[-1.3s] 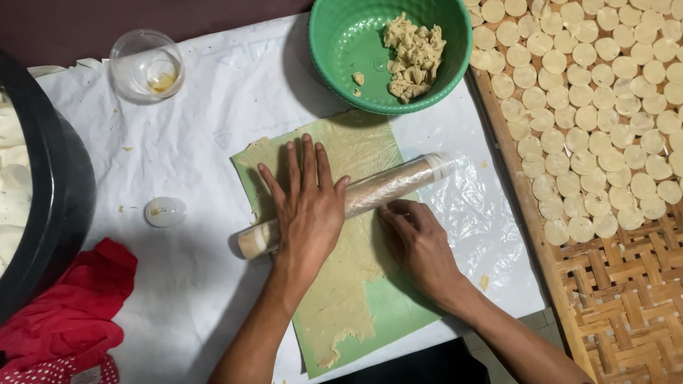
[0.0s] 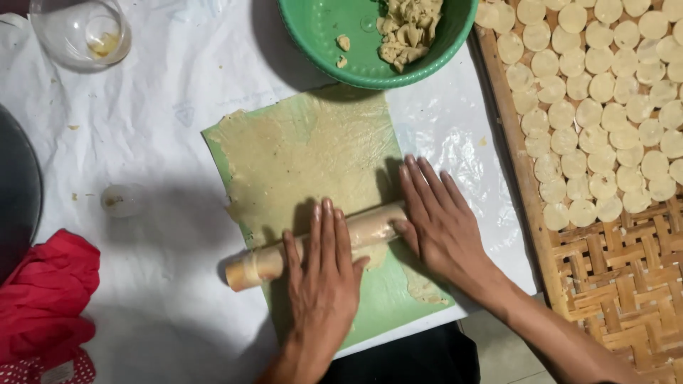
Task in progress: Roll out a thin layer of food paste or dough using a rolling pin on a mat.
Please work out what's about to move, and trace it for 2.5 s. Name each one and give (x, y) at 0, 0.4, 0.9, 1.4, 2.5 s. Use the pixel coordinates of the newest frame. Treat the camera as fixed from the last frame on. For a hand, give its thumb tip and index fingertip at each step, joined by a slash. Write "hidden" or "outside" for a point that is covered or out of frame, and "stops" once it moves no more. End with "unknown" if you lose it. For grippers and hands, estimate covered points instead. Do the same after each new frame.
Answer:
plastic-wrapped rolling pin: (339, 241) (362, 257) (347, 242) (354, 254) (288, 203)
left hand: (370, 257)/(337, 213) (401, 313)/(367, 268) (392, 269)/(347, 221) (348, 235)/(309, 187) (299, 222)/(262, 202)
right hand: (393, 222)/(402, 168) (425, 276)/(434, 226) (409, 238)/(418, 183) (401, 228)/(416, 168) (402, 215)/(393, 190)

